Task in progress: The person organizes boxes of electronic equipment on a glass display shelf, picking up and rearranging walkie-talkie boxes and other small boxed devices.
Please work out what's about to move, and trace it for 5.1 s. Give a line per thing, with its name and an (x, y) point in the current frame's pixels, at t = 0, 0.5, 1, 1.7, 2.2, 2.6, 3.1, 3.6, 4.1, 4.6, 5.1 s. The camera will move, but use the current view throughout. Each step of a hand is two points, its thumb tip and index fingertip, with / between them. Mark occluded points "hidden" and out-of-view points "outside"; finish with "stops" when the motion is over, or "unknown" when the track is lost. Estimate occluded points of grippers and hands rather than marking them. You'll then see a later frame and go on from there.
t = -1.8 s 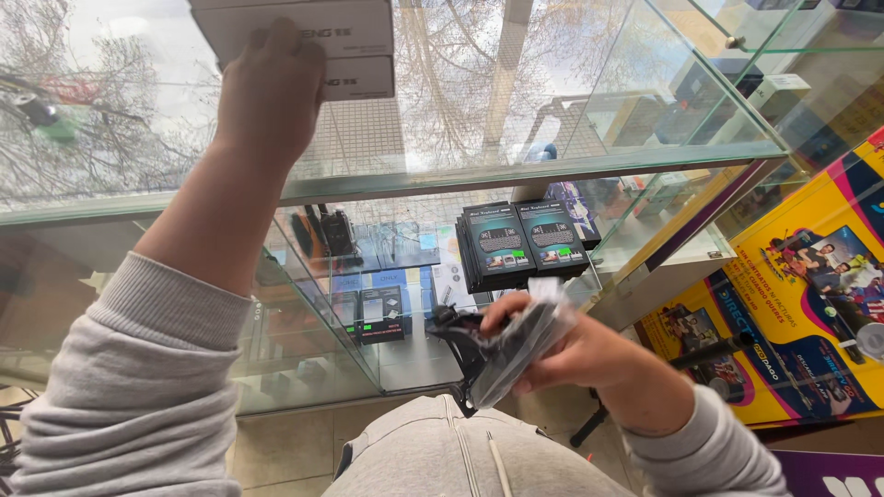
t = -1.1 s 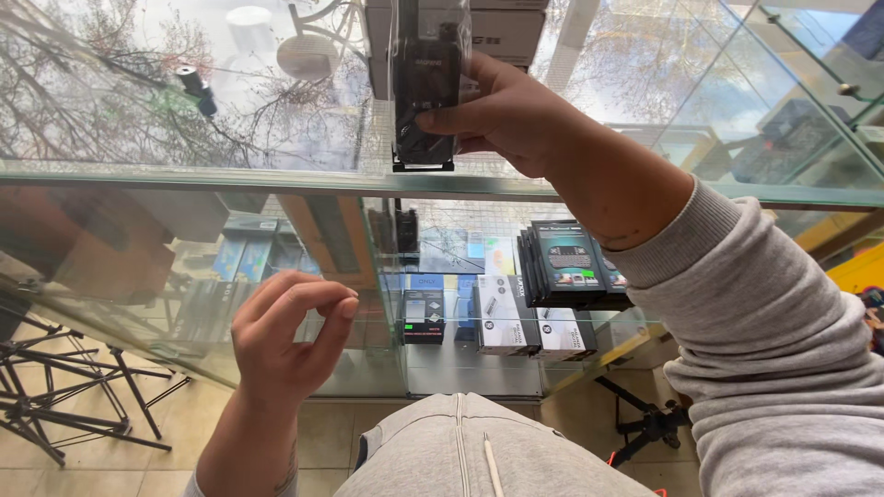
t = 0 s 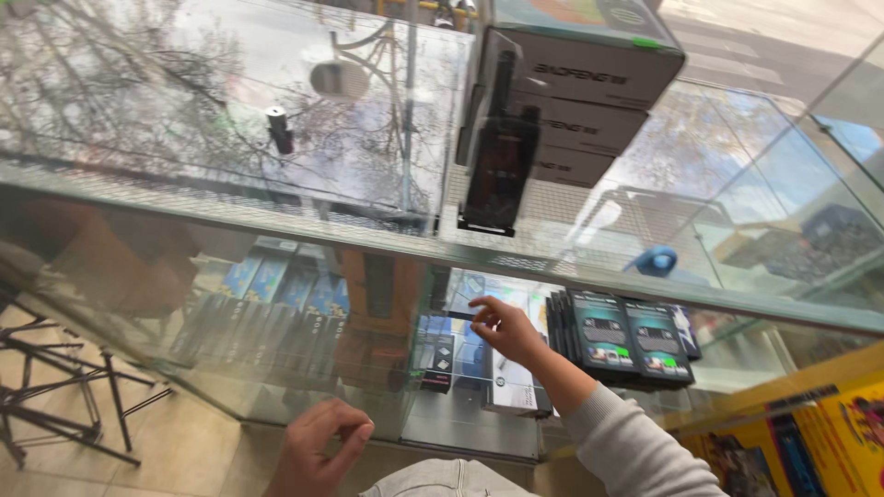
black walkie-talkie in plastic wrap on stand: hidden hidden hidden (463, 284) (643, 411) (673, 225) (577, 169) (568, 180) stops
black mini keyboard box: (602, 331) (602, 331) (602, 331) (602, 331) (602, 331) (602, 331) (602, 331) (602, 331) (602, 331) (595, 350) (653, 374)
left hand: (367, 425)/(364, 434) (469, 420)/(470, 412) (504, 391)/(501, 402) (553, 493)/(558, 467) (433, 483)/(453, 473) (447, 480)/(468, 468) (397, 472)/(421, 458) (403, 451)/(424, 448) (483, 441)/(497, 446) (574, 447)/(581, 451) (595, 460)/(599, 459)
right hand: (471, 327)/(469, 308) (440, 290)/(436, 285) (447, 290)/(442, 286) (458, 286)/(465, 274) (638, 455)/(593, 380) (650, 272)/(620, 225) (564, 199)/(568, 163) (613, 232)/(632, 182) (594, 383)/(607, 349) (606, 369)/(590, 351) (679, 400)/(671, 392)

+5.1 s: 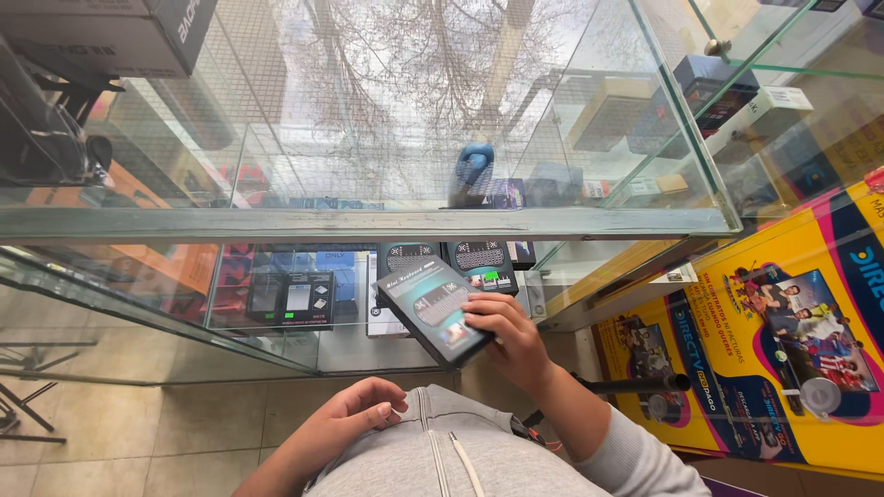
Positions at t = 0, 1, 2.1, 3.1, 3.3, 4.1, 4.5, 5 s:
black mini keyboard box: (437, 308) (284, 122) (214, 18) stops
black mini keyboard box: (482, 264) (482, 264) (482, 264) (479, 264) (466, 308) (476, 62) (438, 8) (409, 7)
left hand: (389, 406)/(403, 402) (250, 397)/(271, 392) (252, 407)/(272, 401) (300, 414)/(319, 407) (299, 410)/(318, 404) (261, 401)/(282, 394) (243, 410)/(263, 402) (242, 415)/(265, 405)
right hand: (478, 329)/(469, 321) (360, 224)/(350, 145) (487, 314)/(493, 302) (508, 300)/(510, 277) (523, 346)/(523, 313) (524, 150)/(524, 76) (484, 85)/(464, 30) (459, 111)/(445, 41)

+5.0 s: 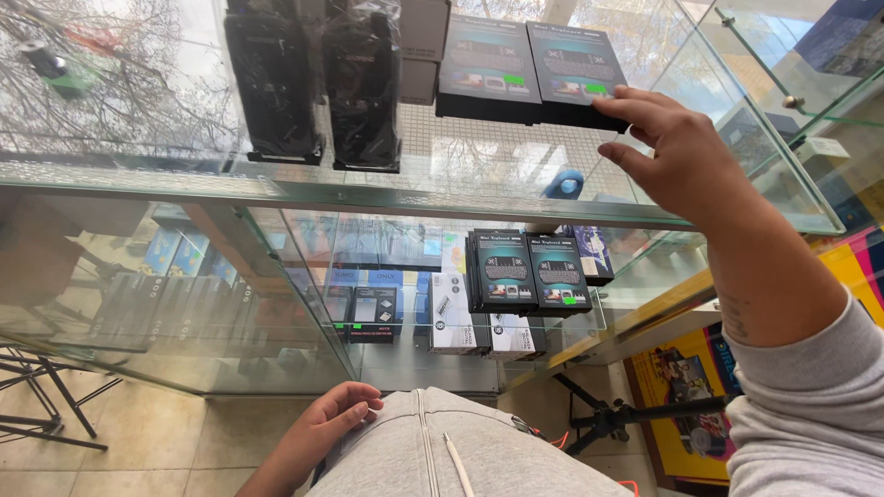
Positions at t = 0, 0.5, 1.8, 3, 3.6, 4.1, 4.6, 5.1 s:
black mini keyboard box: (577, 72) (598, 86) stops
black mini keyboard box: (559, 272) (559, 272) (605, 324) (498, 50) stops
black mini keyboard box: (504, 269) (504, 269) (504, 269) (504, 269) (504, 269) (490, 270) (504, 298) (687, 325)
left hand: (364, 404)/(379, 399) (386, 405)/(399, 400) (403, 406)/(415, 404) (354, 413)/(368, 409) (379, 402)/(390, 398) (406, 403)/(414, 401) (400, 401)/(411, 399) (406, 395)/(416, 394)
right hand: (605, 148)/(597, 97) (584, 293)/(579, 283) (639, 372)/(683, 343) (529, 106)/(529, 62) (566, 293)/(561, 288) (493, 315)/(478, 285) (531, 318)/(519, 305) (801, 403)/(812, 365)

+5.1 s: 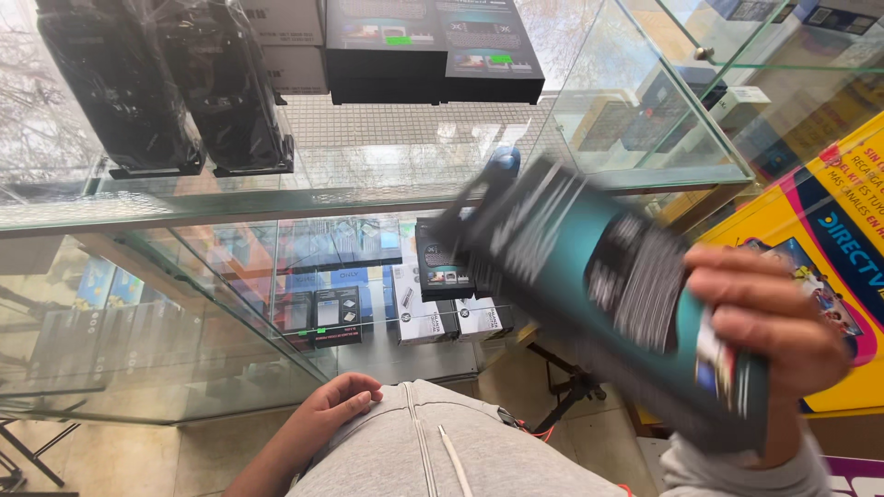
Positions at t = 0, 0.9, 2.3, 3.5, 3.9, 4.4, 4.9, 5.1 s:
black mini keyboard box: (608, 290) (495, 19) (483, 32) stops
black mini keyboard box: (494, 255) (494, 255) (494, 259) (462, 5) (420, 5) (412, 11) (385, 3) (385, 3)
left hand: (367, 396)/(380, 392) (337, 412)/(349, 404) (372, 402)/(381, 399) (339, 399)/(353, 394) (312, 416)/(325, 410) (315, 418)/(328, 411) (340, 405)/(349, 400) (359, 400)/(365, 395)
right hand: (716, 352)/(725, 312) (525, 82)/(517, 31) (512, 295)/(498, 275) (523, 19)/outside (433, 52)/outside (430, 36)/outside (525, 295)/(512, 299) (458, 299)/(451, 274)

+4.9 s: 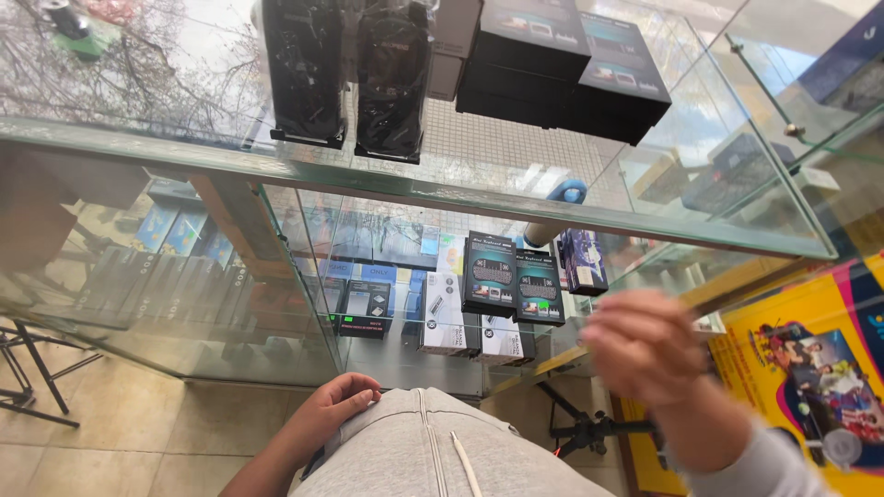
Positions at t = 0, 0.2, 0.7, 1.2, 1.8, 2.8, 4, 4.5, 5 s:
black mini keyboard box: (490, 272) (490, 272) (487, 275) (507, 269) (594, 354) (641, 36) (640, 41) (642, 52) (642, 52)
left hand: (372, 394)/(380, 391) (391, 393)/(396, 390) (383, 412)/(388, 407) (385, 410)/(391, 407) (399, 387)/(404, 387) (374, 378)/(382, 376) (369, 389)/(378, 385) (371, 393)/(379, 390) (365, 400)/(373, 396)
right hand: (596, 326)/(585, 326) (505, 318)/(503, 292) (494, 322)/(488, 291) (527, 295)/(525, 277) (660, 415)/(687, 387) (675, 100)/(682, 51) (645, 107)/(655, 48) (657, 129)/(698, 72) (465, 338)/(482, 284)

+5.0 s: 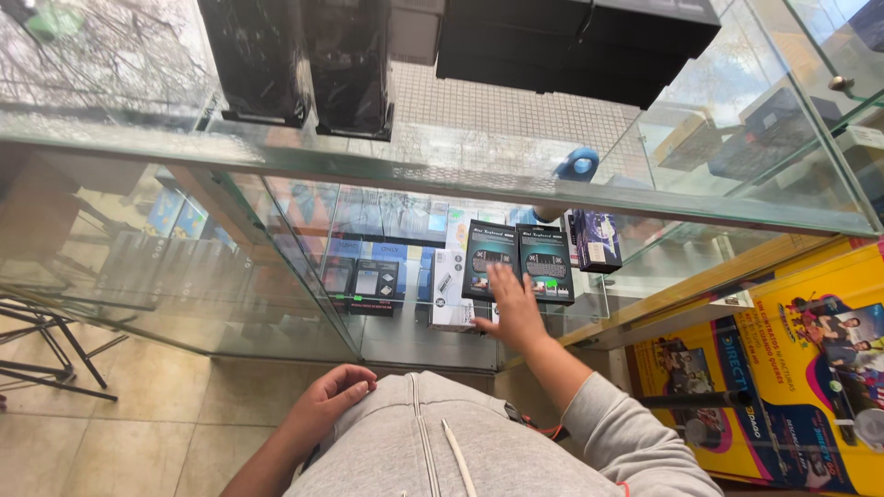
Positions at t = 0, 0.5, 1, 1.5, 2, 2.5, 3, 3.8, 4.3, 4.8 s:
black mini keyboard box: (490, 260) (491, 286) (567, 341) outside outside outside outside stops
pair of black mini keyboard boxes: (546, 264) (546, 264) (546, 264) (546, 264) (546, 264) (546, 264) (546, 264) (546, 264) (545, 271) (483, 298)
left hand: (366, 385)/(374, 381) (372, 385)/(380, 384) (363, 372)/(371, 382) (340, 378)/(348, 376) (320, 388)/(330, 380) (316, 391)/(326, 385) (327, 386)/(335, 379) (383, 380)/(387, 378) (389, 371)/(392, 369) (492, 345)/(488, 320)
right hand: (470, 319)/(486, 264) (511, 321)/(490, 295) (631, 391)/(625, 354) (734, 39)/outside (548, 35)/outside outside (562, 25)/outside (510, 305)/(563, 267) (539, 310)/(565, 276) (490, 356)/(523, 289)

